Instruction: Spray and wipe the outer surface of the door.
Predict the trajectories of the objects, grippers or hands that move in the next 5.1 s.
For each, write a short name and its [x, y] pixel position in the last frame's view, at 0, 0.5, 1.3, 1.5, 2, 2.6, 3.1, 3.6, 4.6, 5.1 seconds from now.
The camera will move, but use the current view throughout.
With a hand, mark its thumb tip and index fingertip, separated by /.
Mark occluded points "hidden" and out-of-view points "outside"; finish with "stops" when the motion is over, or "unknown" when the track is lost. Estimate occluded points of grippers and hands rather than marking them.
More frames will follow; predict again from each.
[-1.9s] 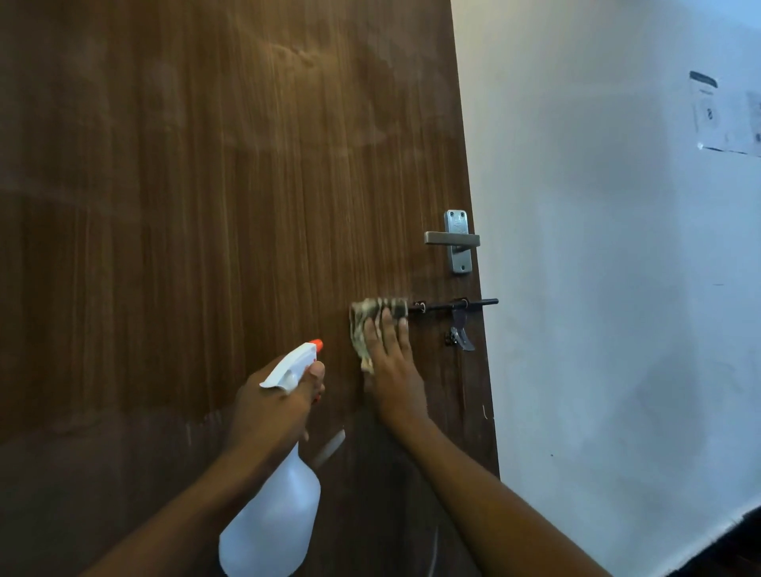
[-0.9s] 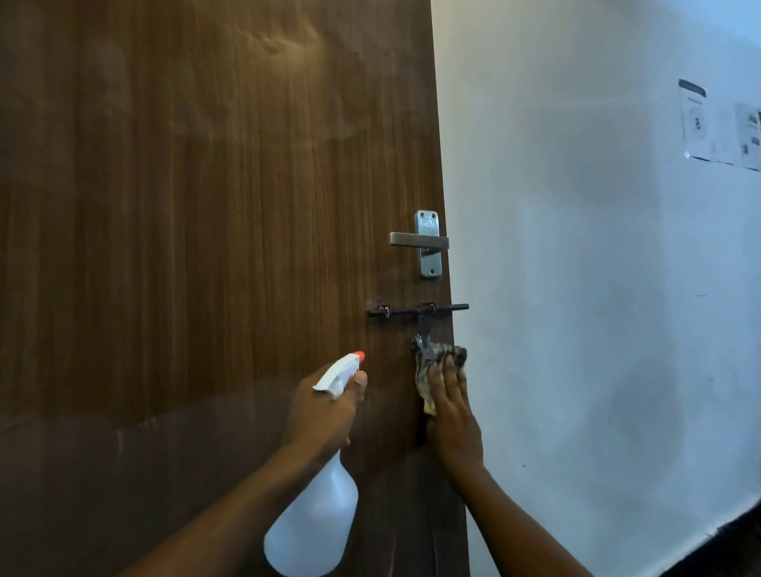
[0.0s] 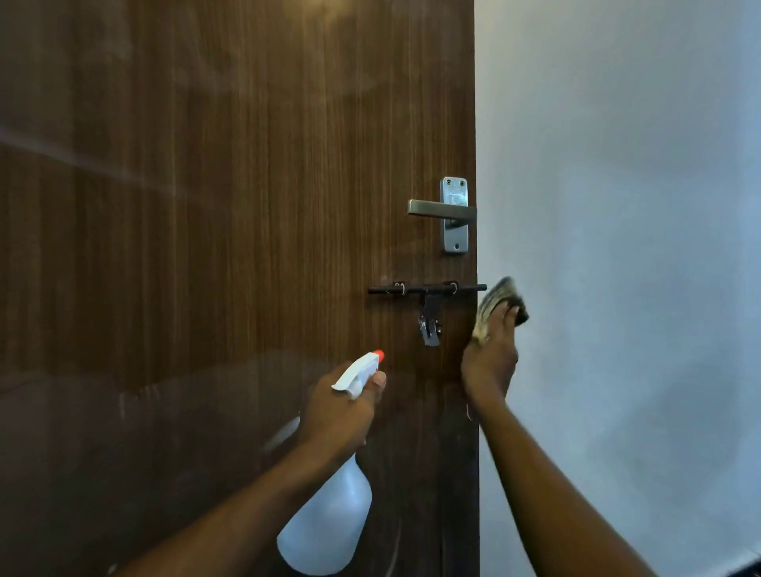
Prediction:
white spray bottle with red nozzle: [332, 490] [318, 544] outside [333, 572] outside outside outside outside outside outside
checkered cleaning cloth: [498, 305] [453, 339] [457, 399] [425, 370] [340, 380] [279, 412] [197, 417] [80, 432] outside outside
left hand: [377, 368]/[369, 370] [369, 416]/[369, 403] [375, 457]/[361, 444] [367, 447]/[356, 436] [299, 442]/[296, 426] [179, 443]/[180, 432] [20, 438]/[32, 425] outside outside outside
right hand: [480, 343]/[503, 302] [441, 390]/[451, 347] [446, 428]/[465, 388] [417, 398]/[435, 362] [325, 419]/[346, 374] [277, 452]/[281, 401] [204, 461]/[198, 407] [86, 466]/[79, 414] outside outside

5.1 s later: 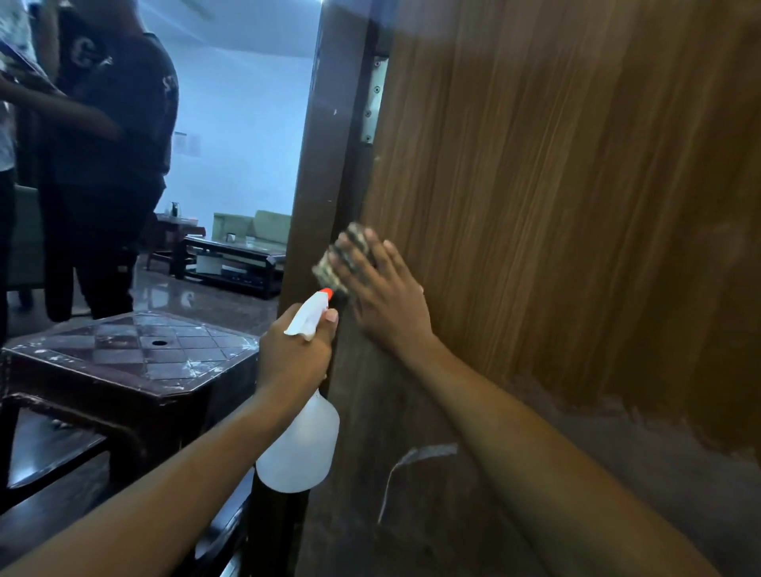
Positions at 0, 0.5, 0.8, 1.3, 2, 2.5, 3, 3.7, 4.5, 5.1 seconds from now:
white spray bottle with red nozzle: [303, 421] [304, 487] [306, 532] [339, 538] [422, 569] outside outside outside outside outside
checkered cleaning cloth: [341, 259] [331, 326] [404, 381] [458, 423] [528, 362] [577, 386] [649, 443] outside outside outside
left hand: [332, 308]/[333, 298] [336, 374]/[334, 361] [342, 412]/[342, 397] [372, 423]/[358, 406] [464, 455]/[446, 429] [545, 464]/[525, 446] [630, 506]/[601, 476] [715, 565]/[669, 540] outside outside
right hand: [355, 287]/[339, 247] [342, 360]/[329, 321] [416, 407]/[404, 370] [469, 447]/[459, 410] [512, 392]/[531, 351] [570, 418]/[579, 377] [645, 474]/[652, 433] outside outside [742, 573]/outside

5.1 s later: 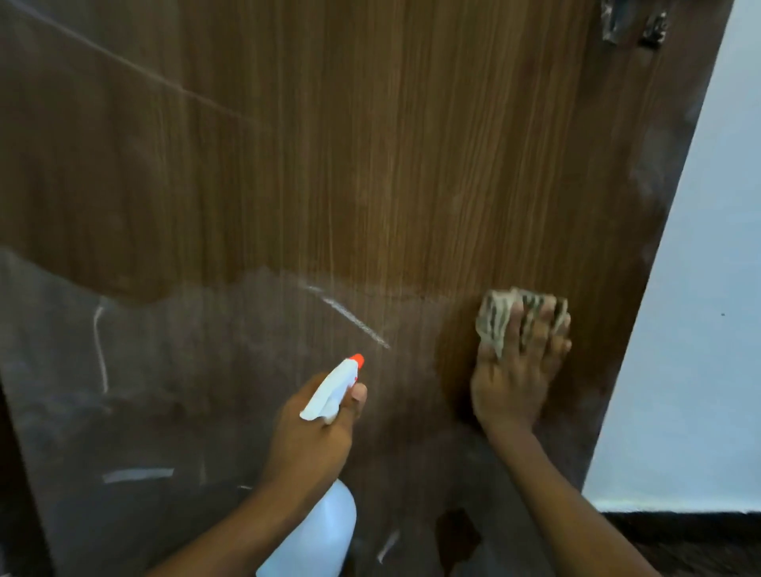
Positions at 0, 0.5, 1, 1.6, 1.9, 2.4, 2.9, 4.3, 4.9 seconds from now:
white spray bottle with red nozzle: [319, 512] [181, 500] [101, 484] outside outside outside outside outside outside
checkered cleaning cloth: [516, 319] [400, 295] [288, 281] [165, 314] [174, 298] [67, 279] [51, 365] [203, 472] [338, 431]
left hand: [363, 390]/[349, 375] [242, 365]/[238, 356] [158, 348]/[166, 341] [50, 348]/[62, 344] outside/[3, 352] outside outside [66, 440]/[80, 421] [186, 453]/[195, 435]
right hand: [490, 335]/[524, 300] [377, 323]/[397, 273] [288, 316]/[276, 263] [195, 345]/[149, 304] [196, 333]/[158, 281] [98, 313]/[53, 263] [87, 391]/[24, 354] [236, 490]/[188, 468] [341, 467]/[335, 418]

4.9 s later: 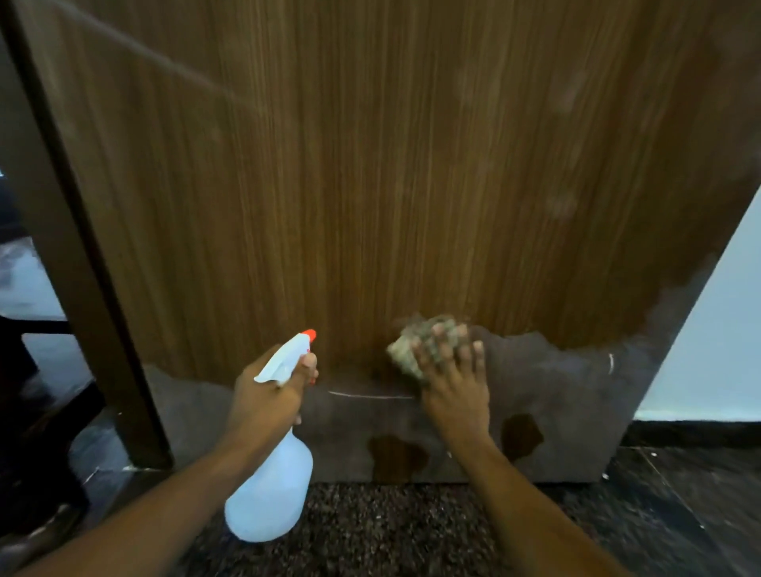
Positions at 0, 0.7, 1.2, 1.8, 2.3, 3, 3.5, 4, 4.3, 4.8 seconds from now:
white spray bottle with red nozzle: [276, 462] [361, 489] [425, 509] [492, 554] outside outside outside [314, 562] [230, 540] [149, 561]
checkered cleaning cloth: [422, 344] [494, 318] [576, 348] [599, 379] [622, 429] [500, 427] [459, 440] [402, 435] [358, 373] [267, 371]
left hand: [312, 353]/[310, 341] [380, 384]/[370, 361] [445, 415]/[434, 396] [513, 458]/[503, 438] [545, 484]/[545, 481] [494, 484]/[486, 472] [422, 471]/[413, 460] [320, 445]/[317, 430] [242, 427]/[242, 417] [168, 446]/[165, 431]
right hand: [424, 376]/[423, 331] [460, 340]/[501, 311] [544, 357]/[589, 342] [625, 409]/[586, 384] [605, 423]/[643, 424] [524, 456]/[500, 427] [496, 459]/[457, 442] [442, 447]/[396, 436] [380, 405]/[345, 376] [292, 396]/[258, 370]

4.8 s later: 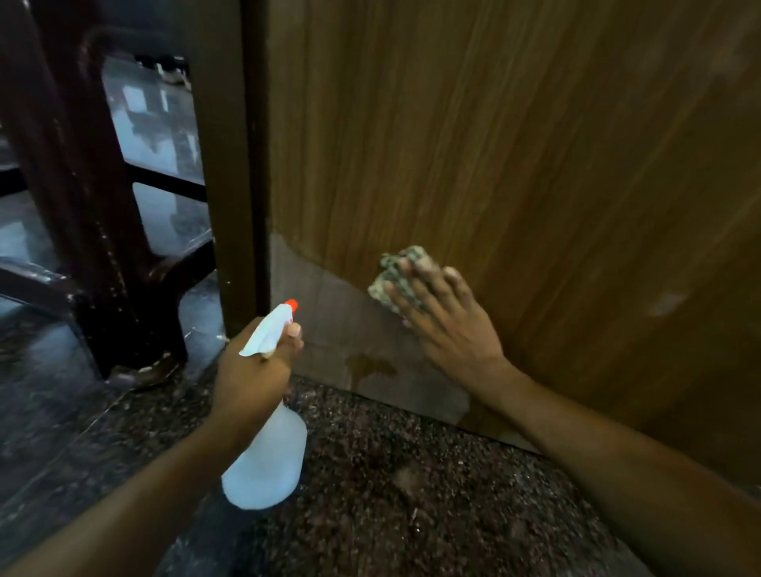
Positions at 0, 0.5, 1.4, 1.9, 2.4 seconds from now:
white spray bottle with red nozzle: [269, 435] [218, 433] [239, 494] [301, 489] [325, 493]
checkered cleaning cloth: [398, 277] [299, 249] [368, 398] [353, 394] [391, 407]
left hand: [296, 326]/[294, 310] [246, 323]/[244, 307] [264, 380]/[262, 367] [324, 381]/[320, 372] [356, 382]/[351, 366]
right hand: [414, 312]/[394, 273] [328, 285]/[286, 248] [394, 416]/[356, 394] [379, 410]/[349, 389] [424, 416]/[398, 402]

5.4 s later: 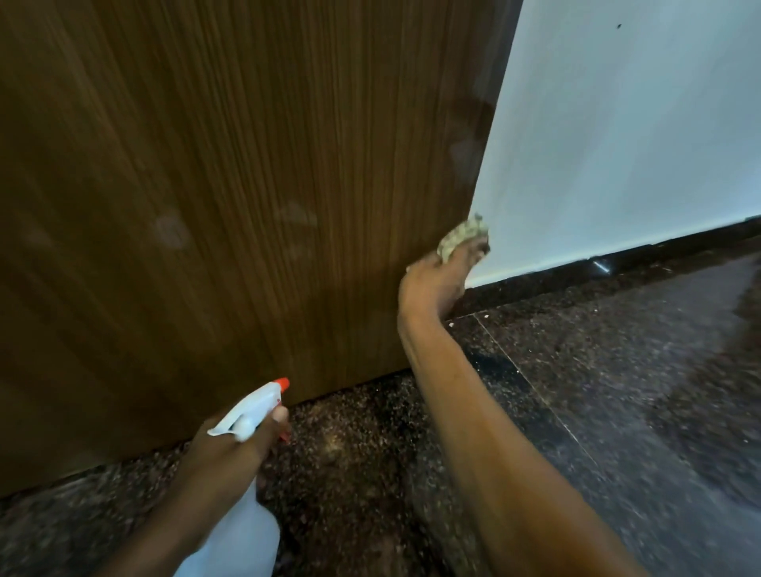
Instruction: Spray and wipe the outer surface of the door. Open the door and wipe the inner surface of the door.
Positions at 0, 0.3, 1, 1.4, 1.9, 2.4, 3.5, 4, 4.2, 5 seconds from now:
white spray bottle with red nozzle: hidden [228, 520] outside hidden hidden hidden hidden hidden hidden hidden
checkered cleaning cloth: [461, 239] [466, 204] [264, 332] outside hidden hidden hidden hidden hidden hidden
right hand: [436, 253]/[479, 232] [434, 234]/[474, 192] [251, 316]/[253, 316] outside unknown

